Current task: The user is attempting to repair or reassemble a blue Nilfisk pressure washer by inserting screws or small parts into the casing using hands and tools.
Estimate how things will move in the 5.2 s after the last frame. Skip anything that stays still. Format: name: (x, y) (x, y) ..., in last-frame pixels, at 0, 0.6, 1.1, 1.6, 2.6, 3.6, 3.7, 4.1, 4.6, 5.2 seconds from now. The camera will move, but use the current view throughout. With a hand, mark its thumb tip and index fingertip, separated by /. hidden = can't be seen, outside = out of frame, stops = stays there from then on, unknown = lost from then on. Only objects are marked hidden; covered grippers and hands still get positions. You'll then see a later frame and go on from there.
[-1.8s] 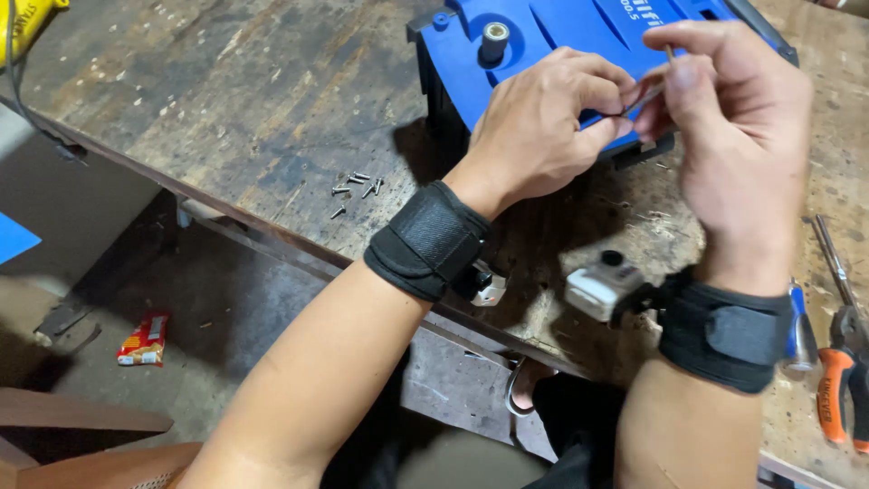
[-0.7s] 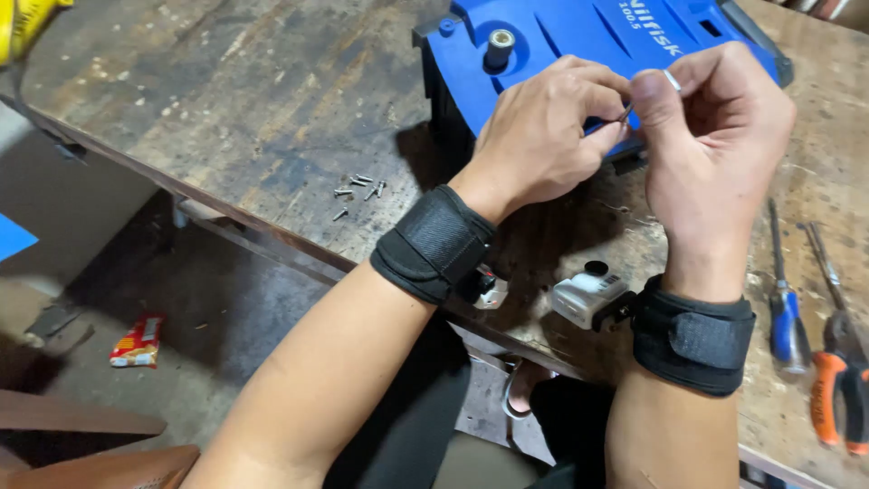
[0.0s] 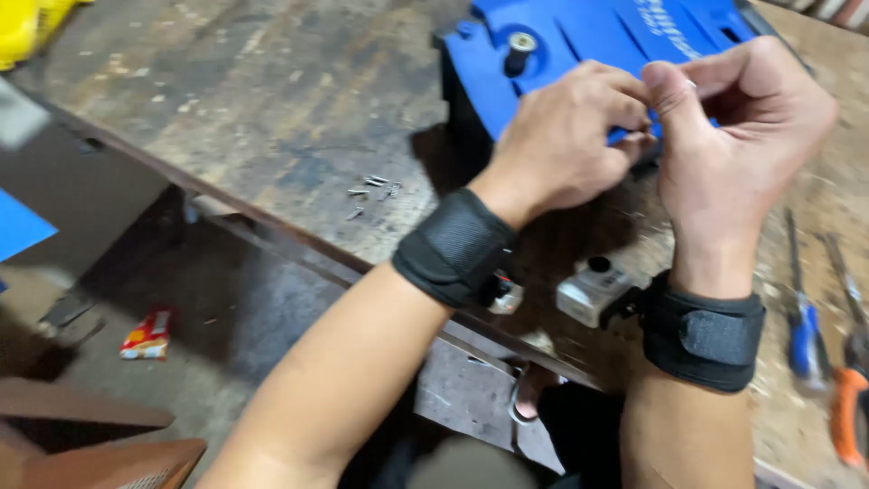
silver L-shaped hex key: (654, 106) (683, 99) (678, 101) (663, 108) (672, 105) (653, 114) (652, 117) (649, 112) (660, 126) (659, 112)
right hand: (675, 97)/(686, 111) (704, 84)/(687, 39) (681, 96)/(694, 64) (690, 79)/(697, 94) (694, 97)/(676, 55) (679, 102)/(696, 122) (674, 98)/(684, 130) (689, 91)/(650, 94) (683, 96)/(697, 107) (680, 92)/(666, 83)

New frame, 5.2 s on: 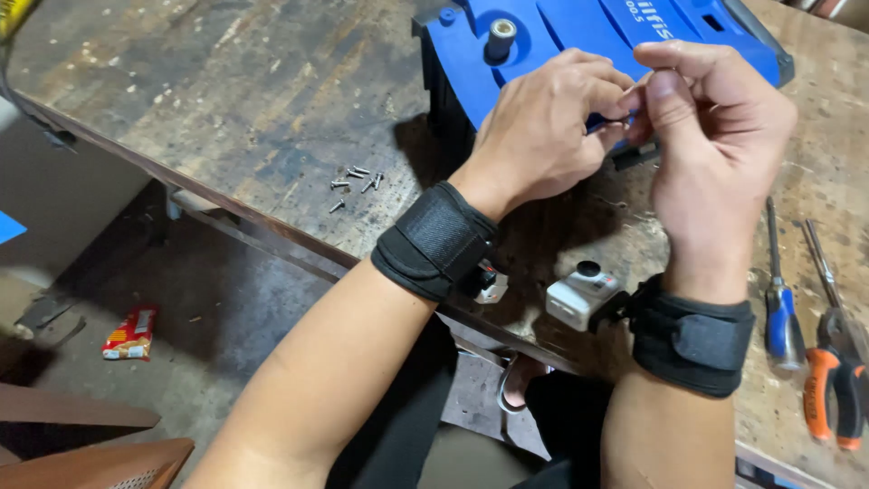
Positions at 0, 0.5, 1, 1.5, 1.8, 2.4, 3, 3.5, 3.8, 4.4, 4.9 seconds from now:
left hand: (619, 128)/(623, 109) (623, 129)/(616, 124) (625, 127)/(609, 123) stops
right hand: (658, 71)/(645, 62) (667, 70)/(683, 66) (674, 74)/(657, 60) (659, 91)/(653, 73) (653, 100)/(669, 91) (652, 78)/(656, 58) (663, 77)/(672, 54) (661, 75)/(684, 111) (674, 76)/(668, 90) (652, 98)/(643, 70) (706, 88)/(644, 92)

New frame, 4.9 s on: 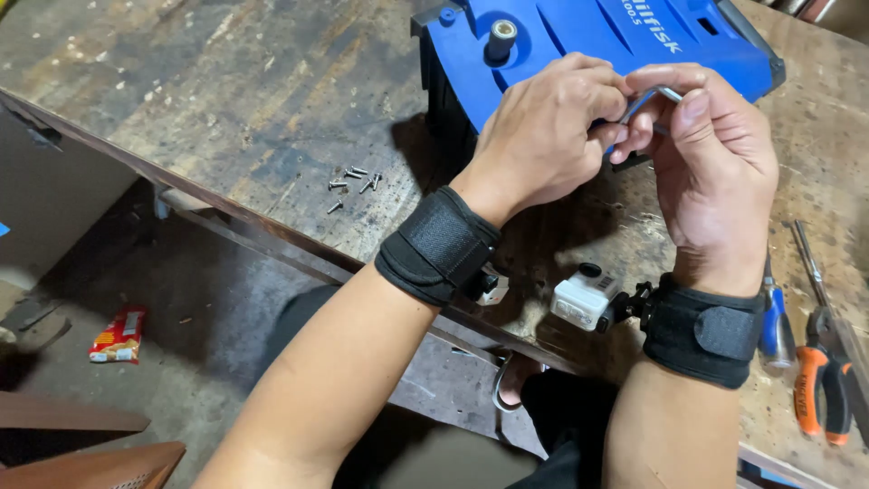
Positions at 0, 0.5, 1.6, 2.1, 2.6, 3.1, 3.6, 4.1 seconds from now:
silver L-shaped hex key: (642, 99) (640, 101) (647, 109) (660, 105) (663, 108) (674, 94) (657, 88) (672, 94)
left hand: (615, 130)/(602, 128) (619, 133)/(609, 126) (624, 138)/(616, 126) (627, 139)/(623, 127) (621, 143)/(633, 122) (621, 143)/(638, 123) (622, 142)/(617, 128) (623, 140)/(617, 128)
right hand: (701, 89)/(640, 93) (674, 93)/(644, 91) (660, 48)/(671, 34) (685, 112)/(658, 67) (678, 99)/(660, 71) (682, 95)/(676, 76) (656, 87)/(684, 91) (655, 80)/(694, 107)

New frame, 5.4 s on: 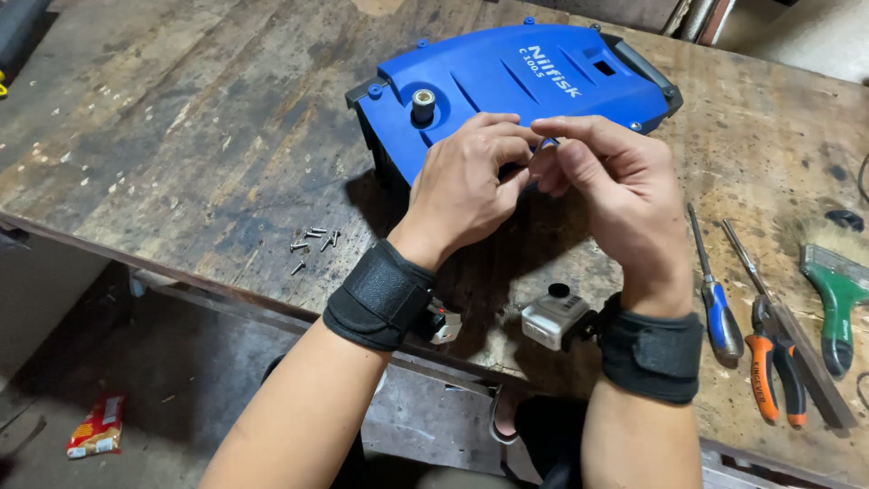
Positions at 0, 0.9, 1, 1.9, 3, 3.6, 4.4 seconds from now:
silver L-shaped hex key: (542, 147) (537, 156) (536, 155) (537, 150) (537, 144) (580, 158) (592, 160)
left hand: (527, 174)/(528, 164) (531, 175)/(520, 170) (530, 174)/(522, 169) (530, 169)/(522, 166) (530, 169)/(530, 156) (447, 176)/(439, 149) (383, 194)/(404, 58)
right hand: (562, 144)/(540, 128) (539, 149)/(538, 140) (539, 147)/(536, 138) (541, 148)/(529, 137) (529, 146)/(524, 131) (602, 110)/(592, 114) (614, 114)/(616, 111)

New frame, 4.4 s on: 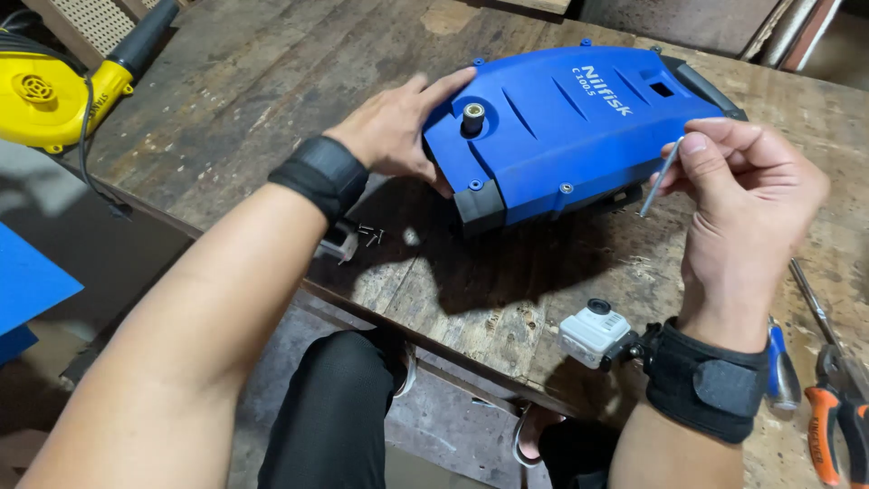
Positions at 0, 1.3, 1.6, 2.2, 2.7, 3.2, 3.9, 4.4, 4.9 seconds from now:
silver L-shaped hex key: (661, 177) (683, 170) (688, 166) (655, 169) (626, 168) (615, 174) (612, 175) (611, 170) (620, 177)
small silver screw: (371, 239) hidden hidden hidden (596, 197) (575, 196) (578, 198) hidden hidden
left hand: (441, 200)/(472, 70) (381, 208)/(384, 206) (392, 207)/(393, 205) (595, 191)/(593, 185) (600, 201)/(597, 198) (598, 202)/(604, 164) (605, 212)/(608, 178) (612, 212)/(605, 183) (613, 199)/(605, 192)
right hand: (690, 129)/(693, 126) (718, 128)/(720, 128) (719, 132)/(722, 132) (681, 144)/(693, 133) (646, 135)/(656, 132) (637, 139)/(651, 137) (636, 139)/(649, 141) (630, 154)/(648, 150) (650, 139)/(642, 141)

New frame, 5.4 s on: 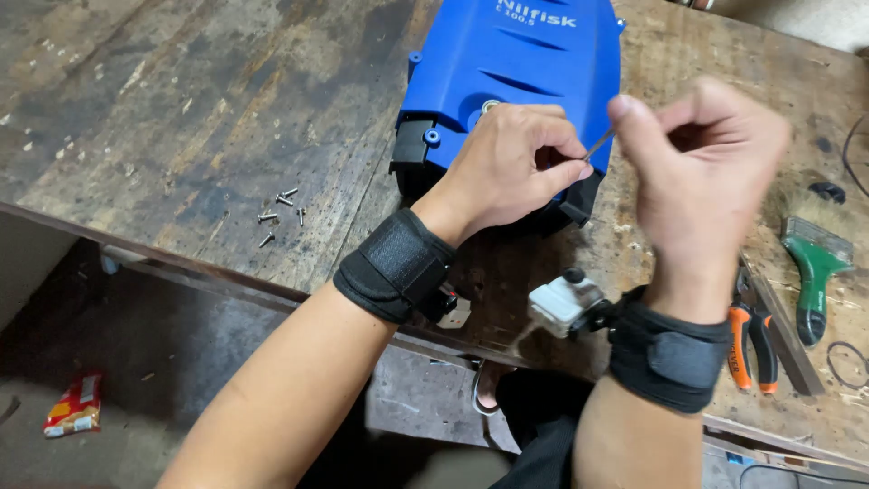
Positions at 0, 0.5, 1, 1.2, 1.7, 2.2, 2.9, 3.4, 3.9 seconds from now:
right hand: (627, 102)/(637, 147) (635, 129)/(626, 107) (605, 145)/(604, 117) (606, 132)/(615, 109) (600, 97)/(594, 94) (612, 127)/(592, 96) (601, 112)/(600, 105) (607, 133)/(615, 120) (616, 121)/(600, 97)

